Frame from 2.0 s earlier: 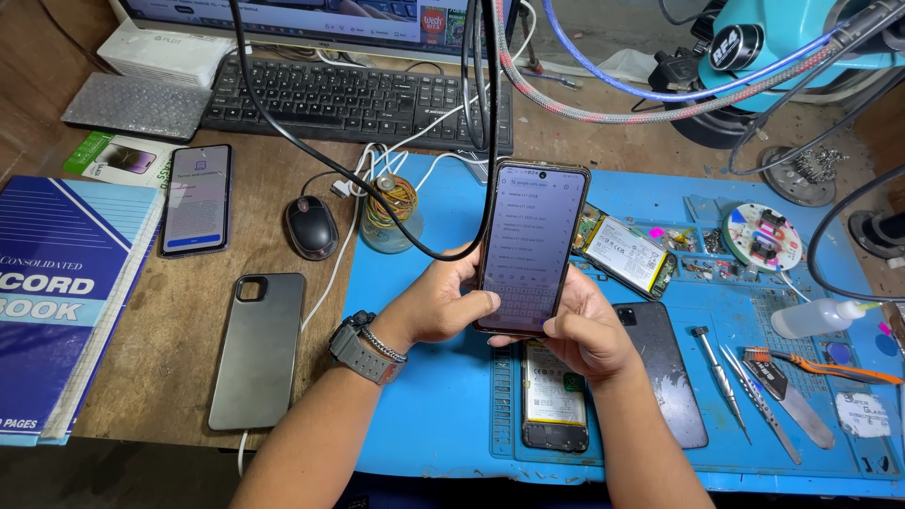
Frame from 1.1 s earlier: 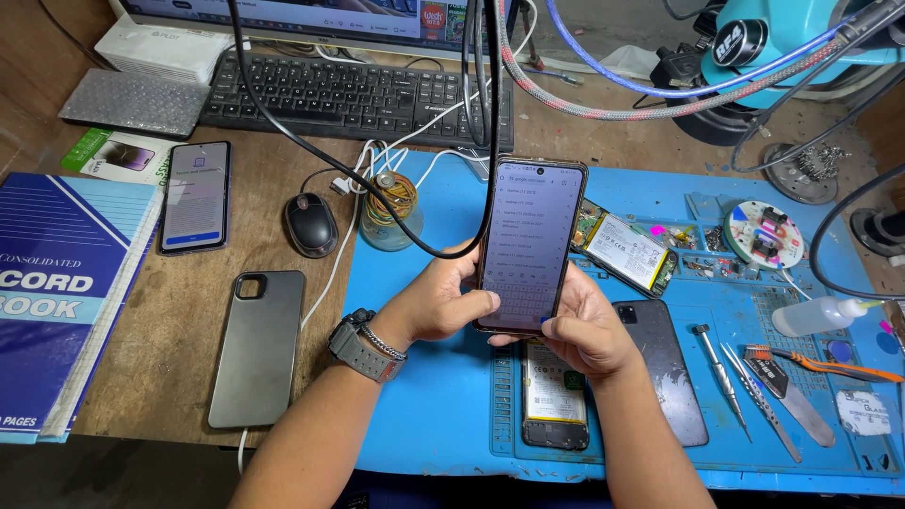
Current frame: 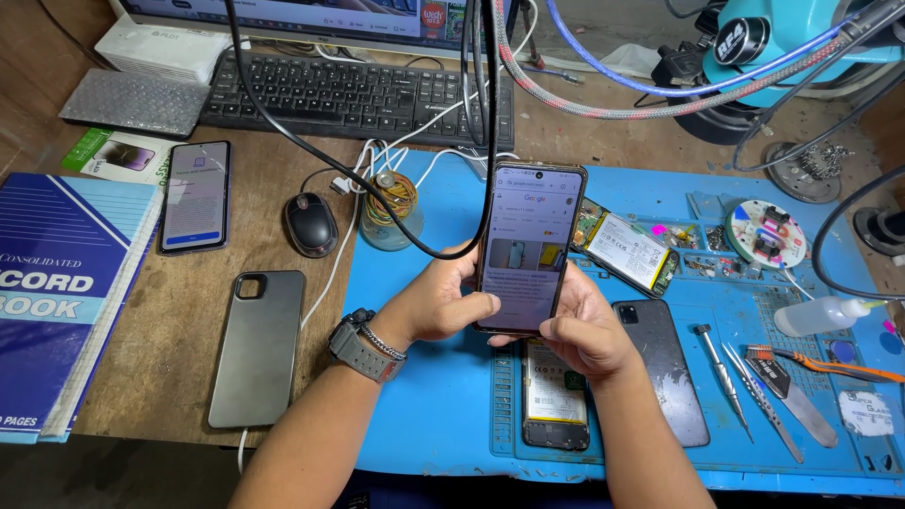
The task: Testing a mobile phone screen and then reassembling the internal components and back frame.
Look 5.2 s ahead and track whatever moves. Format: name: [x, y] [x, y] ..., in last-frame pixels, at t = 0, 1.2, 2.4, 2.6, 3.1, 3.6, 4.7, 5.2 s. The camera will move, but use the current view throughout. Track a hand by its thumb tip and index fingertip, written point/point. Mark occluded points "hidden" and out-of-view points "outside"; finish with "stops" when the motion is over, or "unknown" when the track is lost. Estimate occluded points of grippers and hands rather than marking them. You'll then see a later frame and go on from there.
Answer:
left hand: [496, 299]/[527, 271] [500, 298]/[529, 264] [501, 307]/[527, 233] [501, 306]/[528, 234] [502, 307]/[531, 241] [514, 256]/[528, 261] [510, 253]/[520, 267] [511, 252]/[518, 269]
right hand: [540, 335]/[517, 255] [538, 329]/[518, 256] [536, 300]/[519, 255] [540, 297]/[521, 254] [521, 303]/[517, 261] [517, 317]/[513, 262] [521, 323]/[512, 262] [523, 323]/[511, 261]

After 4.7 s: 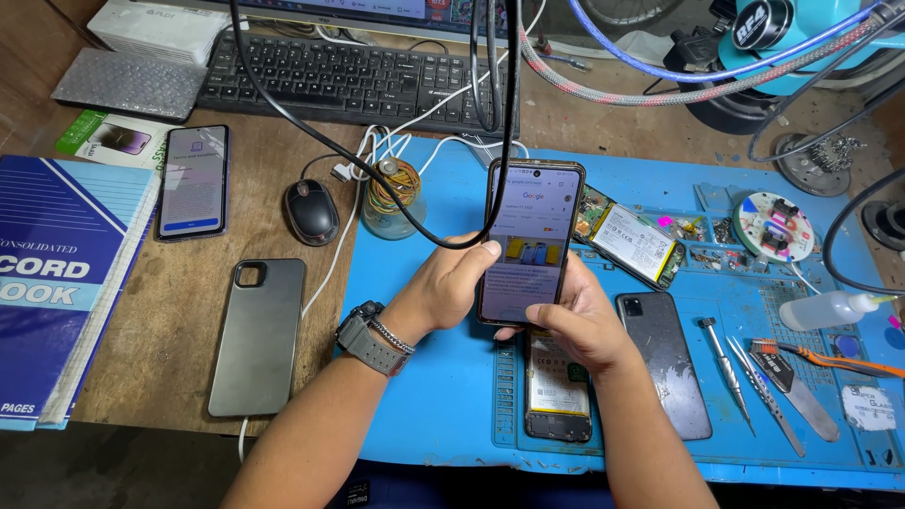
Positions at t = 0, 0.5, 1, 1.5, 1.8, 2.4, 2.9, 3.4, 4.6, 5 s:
black smartphone with lit screen: [530, 243] [530, 243] [531, 243] [531, 244] [525, 248] [506, 258] [542, 235] stops
left hand: [517, 242]/[526, 257] [518, 241]/[524, 259] [518, 243]/[521, 261] [519, 243]/[520, 263] [520, 246]/[524, 242] [484, 210]/[498, 228] [512, 290]/[536, 218] [506, 300]/[535, 214] [512, 295]/[540, 231] [513, 296]/[535, 223]
right hand: [526, 314]/[517, 252] [528, 314]/[517, 251] [529, 313]/[516, 251] [529, 314]/[518, 251] [530, 317]/[517, 257] [528, 331]/[502, 262] [528, 314]/[531, 237] [529, 320]/[528, 242] [520, 318]/[527, 252] [541, 333]/[526, 252]

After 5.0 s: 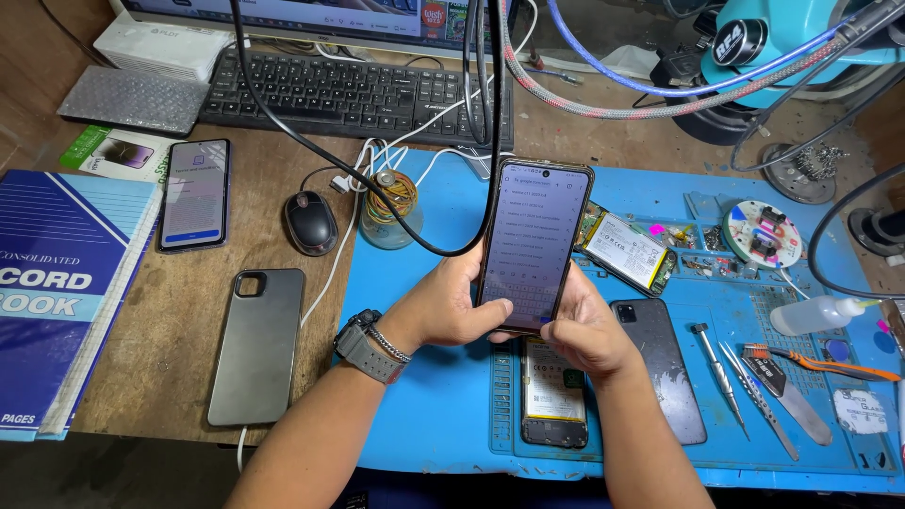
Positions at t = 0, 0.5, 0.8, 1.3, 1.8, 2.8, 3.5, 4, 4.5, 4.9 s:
black smartphone with lit screen: [534, 245] [534, 246] [498, 264] [500, 264] [527, 252] stops
left hand: [508, 303]/[529, 231] [515, 293]/[532, 247] [508, 238]/[509, 241] [499, 242]/[505, 241] [505, 302]/[523, 224] [501, 305]/[526, 239] [499, 302]/[530, 234] [494, 302]/[529, 234] stops
right hand: [536, 338]/[520, 259] [538, 336]/[520, 252] [518, 350]/[493, 279] [515, 342]/[493, 276] [527, 331]/[512, 263] stops

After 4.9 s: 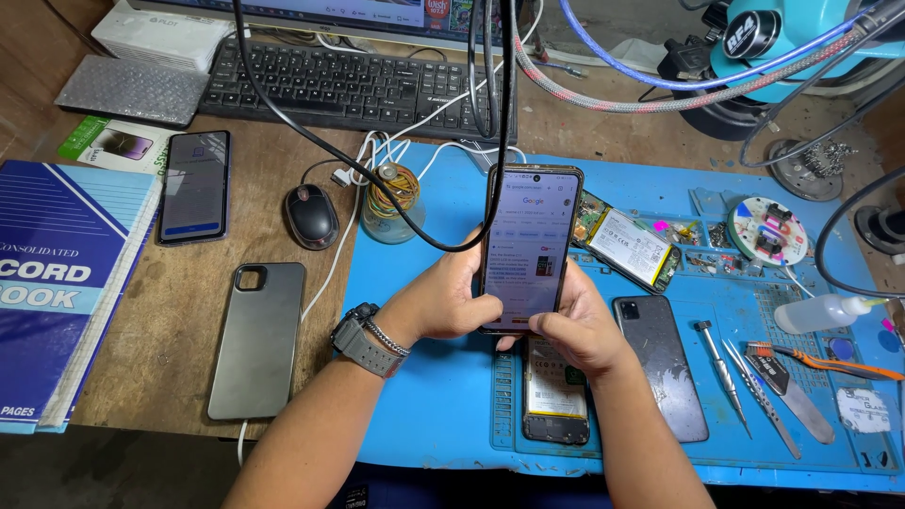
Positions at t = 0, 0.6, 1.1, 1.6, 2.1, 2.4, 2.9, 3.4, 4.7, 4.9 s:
black smartphone with lit screen: [529, 249] [609, 213] [693, 197] [684, 198] [701, 196] [685, 195] [652, 203] [648, 202] [520, 319] [509, 350]
left hand: [494, 302]/[529, 227] [515, 291]/[520, 231] [531, 318]/[534, 272] [548, 387]/[535, 290] [546, 410]/[550, 300] [544, 415]/[559, 303] [541, 409]/[554, 299] [542, 313]/[550, 292] [464, 226]/[479, 237] [467, 204]/[507, 250]
right hand: [527, 325]/[513, 262] [613, 276]/[585, 213] [689, 260]/[668, 193] [682, 262]/[662, 192] [706, 255]/[670, 198] [688, 253]/[650, 201] [666, 248]/[625, 207] [660, 246]/[622, 205] [566, 320]/[516, 314] [523, 391]/[499, 336]

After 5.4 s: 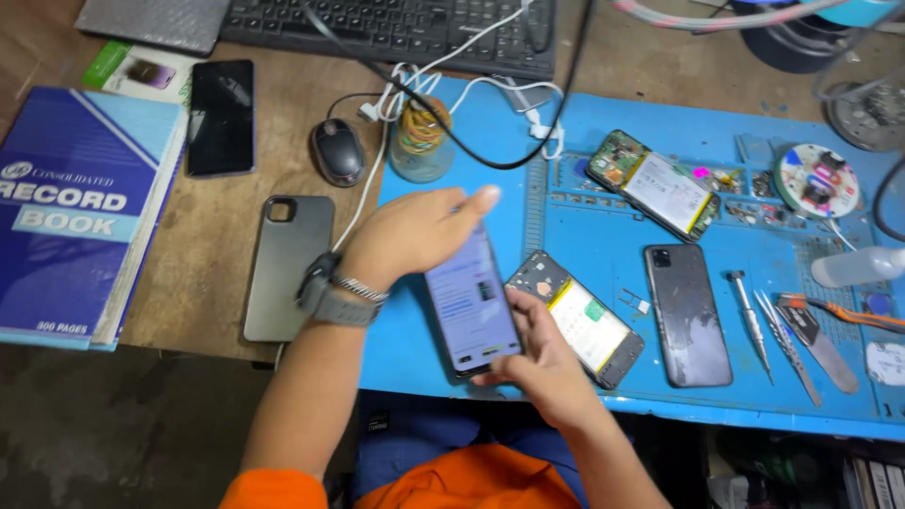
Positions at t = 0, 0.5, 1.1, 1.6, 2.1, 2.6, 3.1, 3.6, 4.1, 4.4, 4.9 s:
black smartphone with lit screen: [471, 293] [446, 298] stops
opened phone with exposed battery and green pull tab: [575, 320] [575, 320] [580, 314] [577, 307] [581, 307] [585, 306] [585, 306] [598, 314] [599, 317] [592, 316] [597, 325]
left hand: [494, 188]/[451, 241] [479, 223]/[428, 229] [541, 325]/[553, 280] [548, 335]/[566, 281] [551, 341]/[569, 283] [552, 346]/[568, 284] [552, 345]/[568, 288] [583, 293]/[586, 287] [597, 272]/[593, 275] [578, 294]/[577, 286] [585, 279]/[581, 276]
right hand: [494, 364]/[497, 296] [604, 326]/[601, 315] [608, 320]/[606, 314] [596, 313]/[595, 305] [618, 289]/[620, 299] [606, 296]/[603, 296] [611, 291]/[607, 299] [607, 294]/[606, 299] [617, 298]/[614, 300] stops

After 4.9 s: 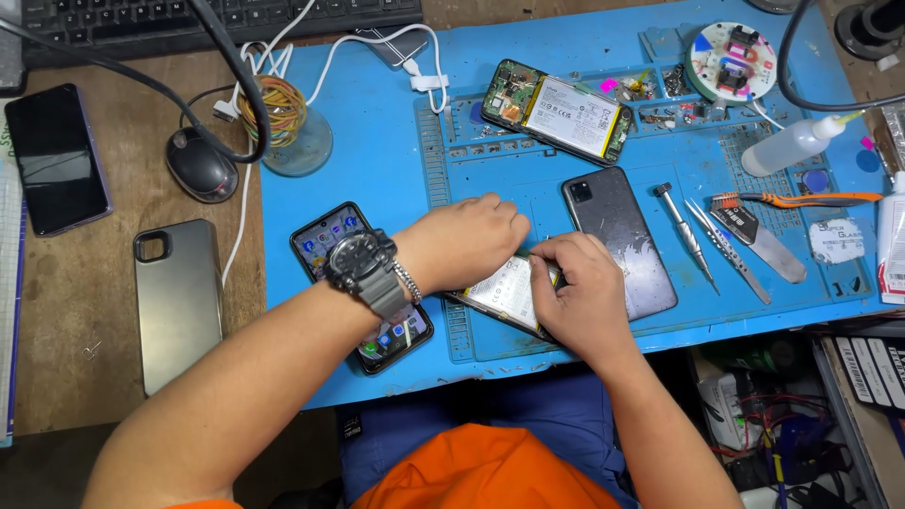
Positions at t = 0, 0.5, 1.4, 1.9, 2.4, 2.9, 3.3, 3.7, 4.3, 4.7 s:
opened phone with exposed battery and green pull tab: [509, 290] [497, 284] [491, 279] [493, 273] [510, 250] [462, 238] [426, 254] [440, 266] [445, 266] [427, 263]
left hand: [501, 238]/[498, 235] [499, 245]/[488, 254] [490, 227]/[496, 237] [438, 270]/[439, 189] [440, 238]/[450, 234] [439, 229]/[427, 147] [423, 270]/[430, 142] [436, 271]/[442, 155] [448, 273]/[444, 161] [432, 277]/[444, 165]
right hand: [536, 254]/[530, 256] [530, 250]/[530, 255] [525, 249]/[523, 254] [529, 244]/[526, 249] [571, 275]/[580, 270] [511, 283]/[515, 272] [444, 320]/[454, 267] [464, 350]/[463, 271] [472, 358]/[466, 269] [447, 350]/[447, 274]

